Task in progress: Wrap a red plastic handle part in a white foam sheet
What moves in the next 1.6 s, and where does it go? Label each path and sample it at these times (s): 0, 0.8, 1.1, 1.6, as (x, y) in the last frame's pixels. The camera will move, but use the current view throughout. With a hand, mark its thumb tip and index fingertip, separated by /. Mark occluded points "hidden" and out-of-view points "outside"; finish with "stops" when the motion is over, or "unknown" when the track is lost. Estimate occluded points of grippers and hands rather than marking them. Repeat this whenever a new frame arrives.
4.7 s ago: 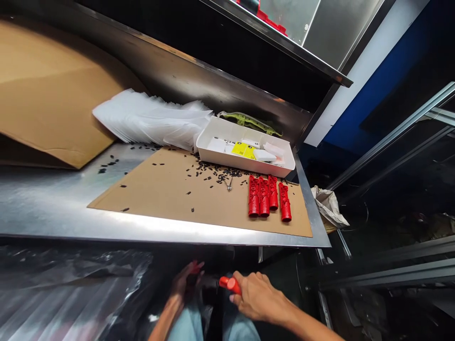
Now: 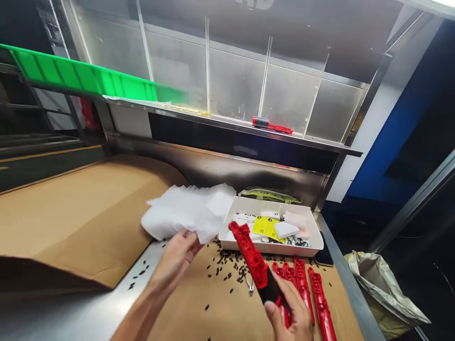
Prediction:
red plastic handle with black grip: (256, 265) (234, 335) outside outside
white foam sheet: (196, 222) (174, 278) (170, 295) outside
left hand: (204, 225)/(204, 220) (168, 280)/(169, 277) (168, 296)/(172, 291) outside
right hand: (266, 304)/(268, 278) outside outside outside

